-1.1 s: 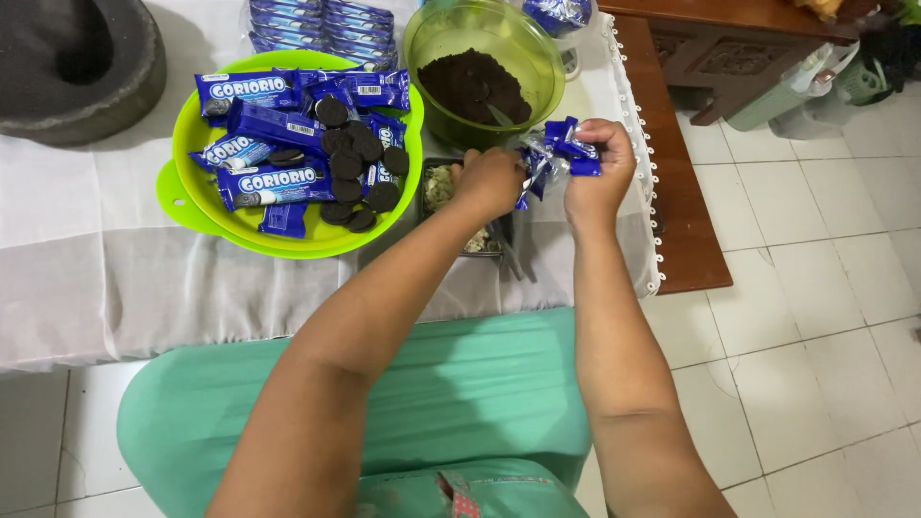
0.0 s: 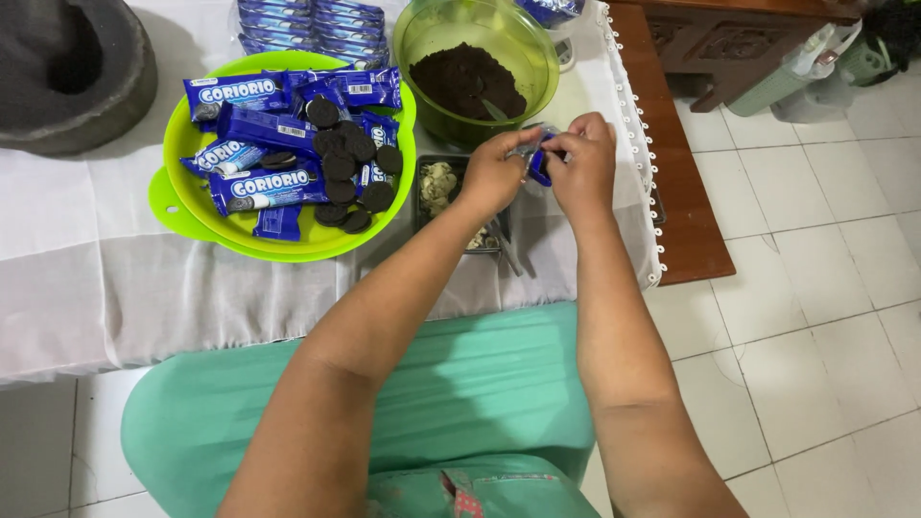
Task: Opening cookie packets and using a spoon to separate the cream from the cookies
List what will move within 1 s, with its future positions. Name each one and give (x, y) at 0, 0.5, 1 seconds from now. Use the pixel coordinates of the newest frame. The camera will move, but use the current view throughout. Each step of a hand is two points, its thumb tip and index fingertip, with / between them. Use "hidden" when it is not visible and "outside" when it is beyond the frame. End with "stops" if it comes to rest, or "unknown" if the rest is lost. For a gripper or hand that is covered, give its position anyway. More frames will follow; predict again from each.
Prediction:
left hand: (516, 163)/(540, 132) (550, 166)/(547, 145) (540, 162)/(556, 139)
right hand: (550, 155)/(549, 151) (551, 152)/(546, 144) (530, 154)/(551, 135)

